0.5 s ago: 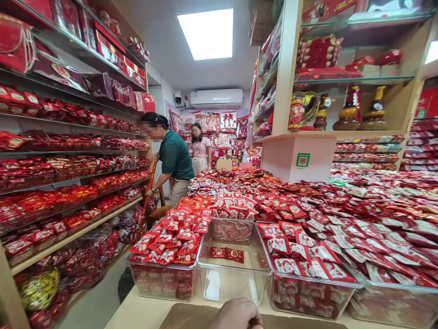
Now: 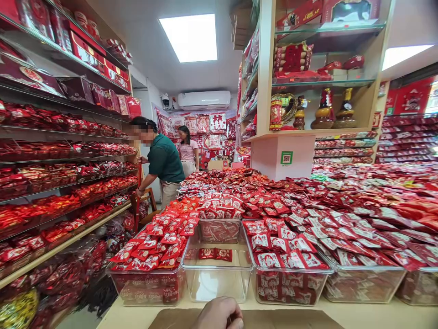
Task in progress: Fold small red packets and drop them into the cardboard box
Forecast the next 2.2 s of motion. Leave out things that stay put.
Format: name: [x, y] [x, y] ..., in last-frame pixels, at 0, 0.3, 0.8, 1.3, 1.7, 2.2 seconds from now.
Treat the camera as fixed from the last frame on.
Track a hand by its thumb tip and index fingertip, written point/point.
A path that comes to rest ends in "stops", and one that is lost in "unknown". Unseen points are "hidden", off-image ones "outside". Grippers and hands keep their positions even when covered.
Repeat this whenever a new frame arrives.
small red packet with gold emblem: hidden hidden [240, 287] [235, 297] [234, 299] [241, 300]
left hand: [236, 324]/[243, 326] [241, 306]/[244, 310] [236, 288]/[243, 312] [243, 303]/[241, 303] [240, 306]/[240, 295] [242, 295]/[243, 303]

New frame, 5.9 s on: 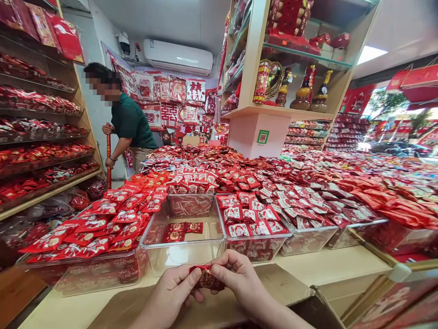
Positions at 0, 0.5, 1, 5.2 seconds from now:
small red packet with gold emblem: [207, 277] [208, 285] [207, 286] [192, 238]
left hand: [205, 271]/[214, 279] [209, 274]/[219, 280] [202, 266]/[206, 285] [196, 271]/[208, 285]
right hand: [213, 270]/[215, 273] [213, 276]/[215, 276] [214, 299]/[209, 285] unknown

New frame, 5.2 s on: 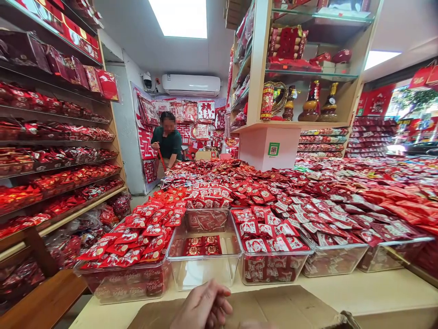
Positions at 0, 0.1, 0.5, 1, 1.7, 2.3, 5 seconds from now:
small red packet with gold emblem: hidden hidden [222, 276] [227, 292] [223, 303] [220, 302] [212, 309]
small red packet with gold emblem: hidden hidden [236, 313] [240, 314] [246, 307] outside [231, 308]
left hand: [218, 282]/[230, 299] [211, 275]/[230, 299] [225, 290]/[229, 304] [230, 302]/[229, 297] [218, 321]/[216, 306] [222, 286]/[218, 274] [226, 307]/[222, 314]

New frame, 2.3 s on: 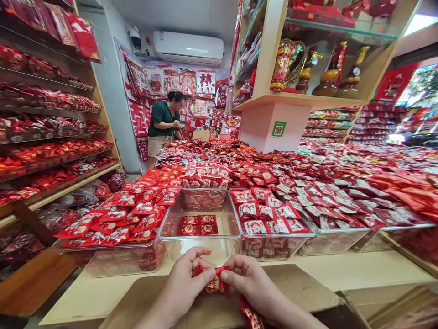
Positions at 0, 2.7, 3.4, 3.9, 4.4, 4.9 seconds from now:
small red packet with gold emblem: [214, 281] [205, 288] [212, 310] [210, 301] [209, 304] [213, 308]
small red packet with gold emblem: [253, 316] [226, 286] [224, 271] [223, 262] [223, 267] [223, 219]
left hand: [216, 267]/[212, 254] [220, 286]/[215, 293] [218, 264]/[222, 276] [215, 254]/[222, 264] [218, 265]/[214, 250] [212, 258]/[215, 274]

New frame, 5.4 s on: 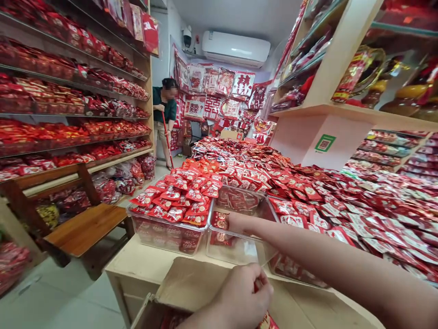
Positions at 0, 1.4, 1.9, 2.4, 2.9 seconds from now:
small red packet with gold emblem: [268, 323] [267, 283] [249, 213] [224, 248] [220, 248]
left hand: [269, 289]/[269, 295] [277, 273]/[272, 280] [281, 305]/[279, 316] [275, 318]/[277, 316] [275, 319]/[276, 315]
right hand: [223, 242]/[225, 235] [272, 293]/[268, 274] [249, 215]/[253, 207] [226, 252]/[227, 244] [225, 250]/[227, 241]

